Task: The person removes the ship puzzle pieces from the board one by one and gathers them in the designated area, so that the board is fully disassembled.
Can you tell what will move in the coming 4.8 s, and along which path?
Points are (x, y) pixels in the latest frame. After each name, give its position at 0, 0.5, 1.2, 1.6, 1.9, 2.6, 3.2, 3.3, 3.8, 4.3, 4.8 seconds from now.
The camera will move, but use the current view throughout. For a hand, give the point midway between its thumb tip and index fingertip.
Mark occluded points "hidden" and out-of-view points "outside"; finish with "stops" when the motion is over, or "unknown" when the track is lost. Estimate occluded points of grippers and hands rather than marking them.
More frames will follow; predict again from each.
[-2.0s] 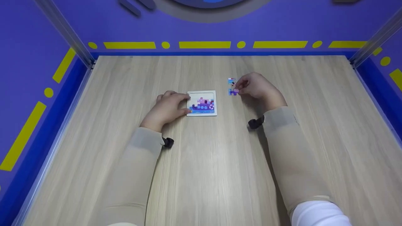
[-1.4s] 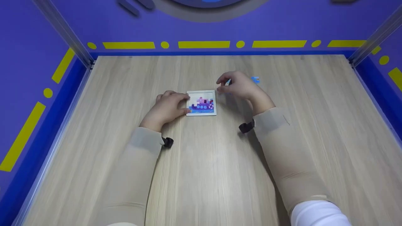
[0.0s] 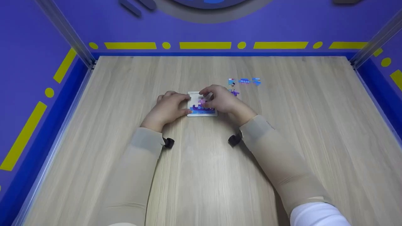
pink pig puzzle piece: (202, 102) (202, 103) (202, 103) (202, 102) (202, 101) (203, 98) (204, 93) (205, 91) (230, 85) (241, 85) (245, 90)
right hand: (204, 102) (206, 105) (206, 106) (205, 105) (205, 105) (205, 100) (208, 96) (210, 94) (233, 86) (247, 89) (249, 93)

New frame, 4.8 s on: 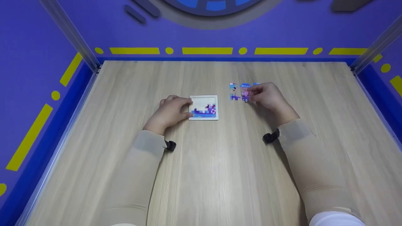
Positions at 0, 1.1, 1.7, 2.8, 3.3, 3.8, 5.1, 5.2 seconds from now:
right hand: (250, 98) (251, 96) (237, 95) (212, 108) stops

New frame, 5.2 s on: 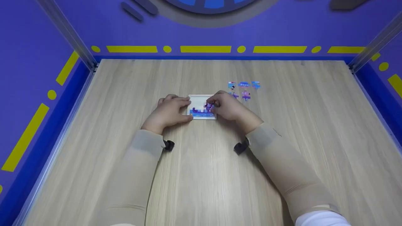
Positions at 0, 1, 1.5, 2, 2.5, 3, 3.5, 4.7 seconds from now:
dark purple puzzle piece: (209, 106) (217, 97) (232, 86) (253, 85) (258, 88) (258, 94) (258, 96) hidden
right hand: (211, 108) (220, 99) (233, 89) (255, 89) (260, 91) (261, 96) (260, 98) (253, 94)

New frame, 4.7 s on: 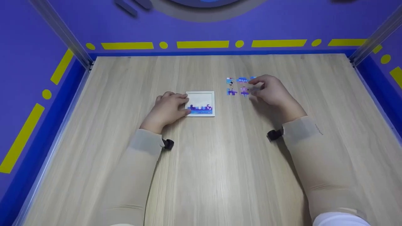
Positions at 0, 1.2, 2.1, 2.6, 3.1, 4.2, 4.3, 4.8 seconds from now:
right hand: (252, 90) (201, 100) (198, 109) (198, 111) (199, 110) (195, 112) stops

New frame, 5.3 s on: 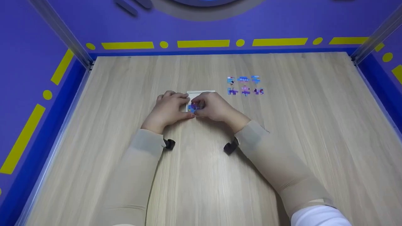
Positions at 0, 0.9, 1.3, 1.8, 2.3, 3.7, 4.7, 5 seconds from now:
blue corner puzzle piece with ship bow: (193, 108) (219, 95) (230, 97) (233, 103) stops
right hand: (195, 111) (223, 97) (234, 100) (238, 105) (237, 105) (233, 103) (206, 103) (206, 105)

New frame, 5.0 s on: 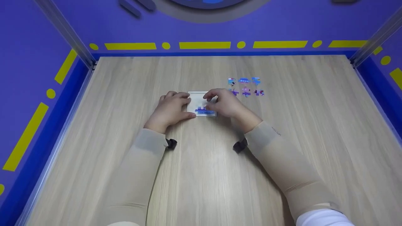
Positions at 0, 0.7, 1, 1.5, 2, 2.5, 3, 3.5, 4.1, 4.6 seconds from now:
blue puzzle piece with ship portholes: (202, 111) (202, 111) (201, 110) (201, 111) (201, 110) (201, 110) (201, 110) (201, 110) (206, 103) (227, 97)
right hand: (207, 105) (207, 111) (207, 112) (208, 113) (208, 113) (208, 113) (208, 112) (207, 110) (213, 103) (234, 97)

